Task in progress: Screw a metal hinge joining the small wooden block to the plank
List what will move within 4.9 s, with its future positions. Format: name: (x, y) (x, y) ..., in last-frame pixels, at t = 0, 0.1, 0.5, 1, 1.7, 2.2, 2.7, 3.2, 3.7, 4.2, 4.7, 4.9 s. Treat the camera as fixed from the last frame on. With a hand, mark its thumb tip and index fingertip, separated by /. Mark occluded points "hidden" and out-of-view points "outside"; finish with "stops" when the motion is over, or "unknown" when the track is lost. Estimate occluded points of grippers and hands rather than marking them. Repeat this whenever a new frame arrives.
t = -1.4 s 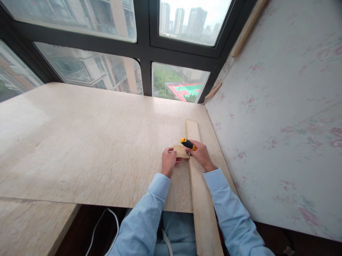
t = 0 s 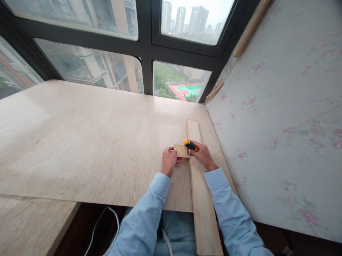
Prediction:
yellow and black screwdriver: (192, 146) (193, 146) (192, 146) (192, 146) (193, 145) (193, 145) (203, 141) (224, 135) (210, 119) (207, 125) (205, 126) (204, 127)
right hand: (189, 149)/(186, 141) (189, 150)/(187, 139) (188, 148)/(185, 142) (187, 150)/(188, 139) (188, 148)/(189, 138) (188, 147)/(187, 139) (194, 142)/(194, 139) (219, 134)/(214, 133) (206, 125)/(206, 121) (204, 132)/(200, 126) stops

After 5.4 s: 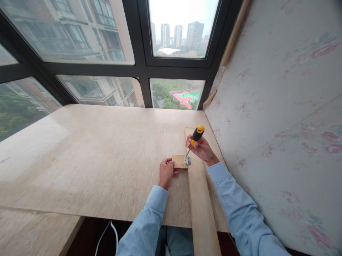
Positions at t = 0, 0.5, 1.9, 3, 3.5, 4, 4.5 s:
yellow and black screwdriver: (196, 137) (191, 135) (183, 151) (184, 154) (186, 150) (185, 153) (184, 155)
right hand: (195, 144)/(192, 138) (192, 140)/(189, 137) (188, 157)/(188, 157) (188, 159)/(187, 157) (185, 155)/(187, 155) (187, 157)/(188, 159) (189, 159)/(188, 157)

